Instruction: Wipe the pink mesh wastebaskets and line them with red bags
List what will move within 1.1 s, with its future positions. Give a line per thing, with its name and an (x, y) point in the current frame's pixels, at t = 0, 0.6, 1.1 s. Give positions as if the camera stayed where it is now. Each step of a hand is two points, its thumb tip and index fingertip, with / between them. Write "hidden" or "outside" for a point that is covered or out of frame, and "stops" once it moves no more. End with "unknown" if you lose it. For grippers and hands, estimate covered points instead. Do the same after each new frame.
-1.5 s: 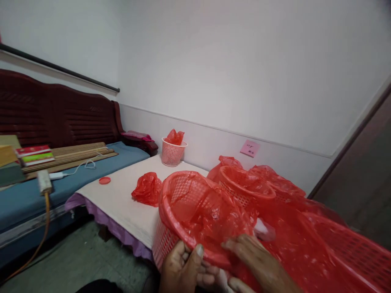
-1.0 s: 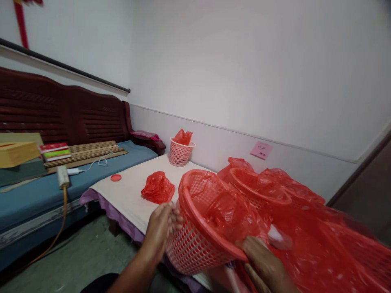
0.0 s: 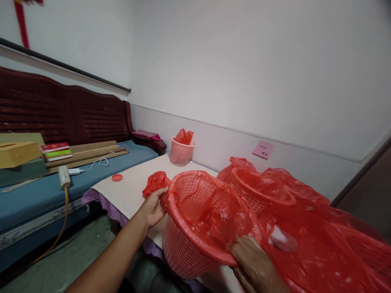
left hand: (169, 186)/(173, 188) (171, 199)/(174, 198) (166, 209)/(166, 227)
right hand: (232, 261)/(227, 259) (232, 257)/(228, 260) (221, 254)/(216, 260)

